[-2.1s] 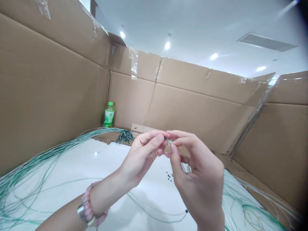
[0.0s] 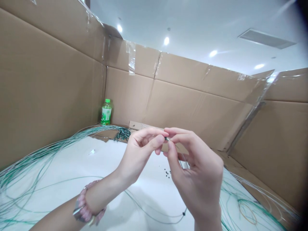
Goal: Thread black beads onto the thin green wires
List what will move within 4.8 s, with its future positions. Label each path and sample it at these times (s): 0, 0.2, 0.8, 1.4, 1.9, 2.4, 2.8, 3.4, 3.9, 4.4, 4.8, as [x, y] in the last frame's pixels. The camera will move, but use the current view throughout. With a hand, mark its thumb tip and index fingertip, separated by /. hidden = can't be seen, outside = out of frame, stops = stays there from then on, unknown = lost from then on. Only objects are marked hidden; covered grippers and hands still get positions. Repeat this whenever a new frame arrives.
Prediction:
thin green and white wire pair: [167, 221] [168, 221] [168, 228] [166, 221] [163, 214] [164, 212] [167, 207] [171, 205] [168, 205] [163, 205] [166, 208]
small black bead: [166, 139] [166, 139] [168, 141] [167, 139] [169, 158] [181, 170] [184, 168] [188, 193] [183, 192] [184, 191] [186, 199]
small black bead: hidden hidden hidden hidden hidden hidden hidden hidden hidden [161, 129] [169, 137]
left hand: [167, 135]/[168, 137] [167, 136]/[167, 135] [169, 138]/[169, 143] [166, 138]/[167, 142] [161, 135]/[161, 140] [166, 137]/[164, 140] [166, 133]/[166, 135] [173, 180]/[170, 177] [172, 169]/[173, 172] [160, 128]/[161, 128] [168, 136]/[169, 133]
right hand: [170, 147]/[168, 148] [170, 147]/[167, 148] [171, 150]/[167, 153] [169, 147]/[167, 152] [171, 163]/[170, 163] [167, 140]/[165, 144] [170, 138]/[168, 142] [179, 138]/[179, 142] [179, 138]/[181, 138] [179, 138]/[179, 139] [171, 149]/[175, 149]

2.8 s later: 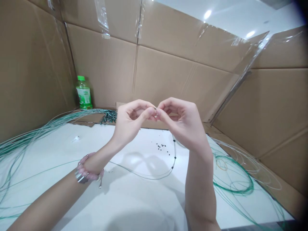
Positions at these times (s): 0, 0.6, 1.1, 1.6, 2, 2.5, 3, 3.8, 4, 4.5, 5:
thin green and white wire pair: [158, 178] [161, 177] [159, 175] [151, 181] [155, 186] [155, 185] [156, 187] [152, 184] [151, 186] [151, 185] [152, 182]
small black bead: [174, 141] [178, 163] [174, 162] [175, 163] [177, 172] [177, 171] [177, 177] [173, 168] [172, 171] [171, 171] [173, 167]
small black bead: hidden hidden hidden [146, 99] [156, 107] [154, 110] [152, 115] [153, 110] [151, 107] stops
left hand: [154, 107]/[154, 110] [164, 152]/[162, 149] [163, 143]/[164, 145] [144, 98]/[145, 97] [154, 106]/[155, 101] [155, 111]/[157, 105] [147, 119]/[158, 113] [149, 114]/[153, 105] [146, 106]/[145, 102] [149, 110]/[148, 102] [144, 114]/[152, 106]
right hand: [158, 111]/[157, 116] [169, 109]/[169, 114] [168, 111]/[171, 110] [168, 108]/[169, 108] [160, 122]/[163, 120] [159, 123]/[160, 120] [160, 123]/[158, 126] [158, 118]/[155, 117] [158, 118]/[154, 114] [159, 120]/[155, 119] [161, 117]/[155, 121]

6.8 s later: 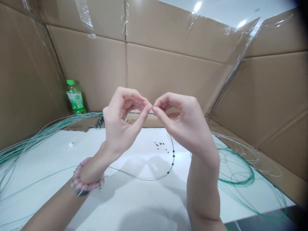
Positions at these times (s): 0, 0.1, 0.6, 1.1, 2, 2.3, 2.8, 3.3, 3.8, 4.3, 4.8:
thin green and white wire pair: [156, 179] [155, 179] [158, 173] [151, 175] [136, 181] [136, 181] [137, 179] [134, 181] [134, 195] stops
small black bead: hidden hidden hidden hidden [140, 100] [139, 100] [143, 101] [141, 102] [143, 104] stops
left hand: [154, 109]/[144, 102] [155, 113]/[150, 107] [163, 146]/[162, 143] unknown
right hand: [155, 108]/[154, 116] [158, 107]/[156, 113] [160, 107]/[157, 112] [159, 103]/[157, 107] [146, 111]/[146, 111] [147, 111]/[145, 111] [146, 112]/[145, 112] [147, 110]/[143, 107] [149, 113]/[144, 114] stops

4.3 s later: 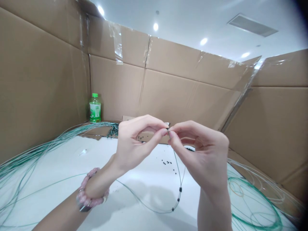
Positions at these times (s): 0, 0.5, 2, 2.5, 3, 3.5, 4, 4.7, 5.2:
thin green and white wire pair: [161, 212] [161, 210] [162, 205] [168, 201] [177, 190] [169, 193] [164, 210] [163, 208] [162, 211]
small black bead: [168, 130] [167, 129] [166, 131] [183, 150] [191, 172] [190, 152] hidden hidden hidden
right hand: [171, 135]/[168, 136] [171, 135]/[169, 136] [169, 138]/[168, 140] [173, 130]/[170, 135] [173, 129]/[171, 134] [179, 125]/[179, 128] [169, 140]/[167, 141] [169, 141]/[168, 143] [167, 140]/[162, 143]

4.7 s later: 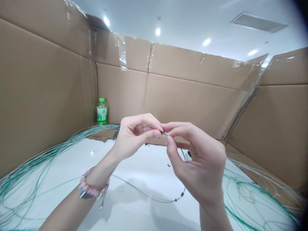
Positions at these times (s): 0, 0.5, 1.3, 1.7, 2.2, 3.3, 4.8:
thin green and white wire pair: [163, 202] [163, 206] [160, 196] [161, 206] [164, 207] [161, 208] [159, 212]
small black bead: [162, 133] [159, 133] [157, 128] [158, 130] [158, 131] [161, 129] [172, 144]
left hand: [164, 133]/[163, 134] [158, 136]/[160, 137] [157, 128]/[156, 132] [158, 128]/[157, 132] [158, 130]/[157, 134] [160, 131]/[160, 135] [165, 132]/[161, 137]
right hand: [169, 142]/[168, 143] [168, 141]/[162, 143] [166, 135]/[161, 132] [167, 138]/[164, 138] [169, 136]/[164, 138] [166, 136]/[163, 137] [166, 134]/[162, 136]

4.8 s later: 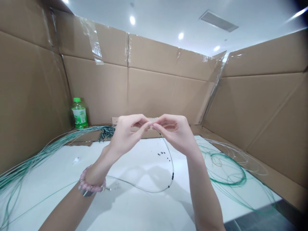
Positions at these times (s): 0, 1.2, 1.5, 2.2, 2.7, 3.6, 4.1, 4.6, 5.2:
thin green and white wire pair: [156, 191] [181, 177] [171, 171] [176, 167] [176, 167] [178, 169] stops
small black bead: hidden hidden hidden [151, 124] [154, 127] [157, 130] [157, 131] stops
right hand: [154, 126]/[151, 128] [165, 121]/[164, 126] [166, 118]/[166, 122] [161, 130]/[161, 132] [162, 131]/[160, 134] [163, 133]/[162, 138] [164, 131]/[159, 136] [164, 134]/[162, 137] [166, 134]/[163, 138]

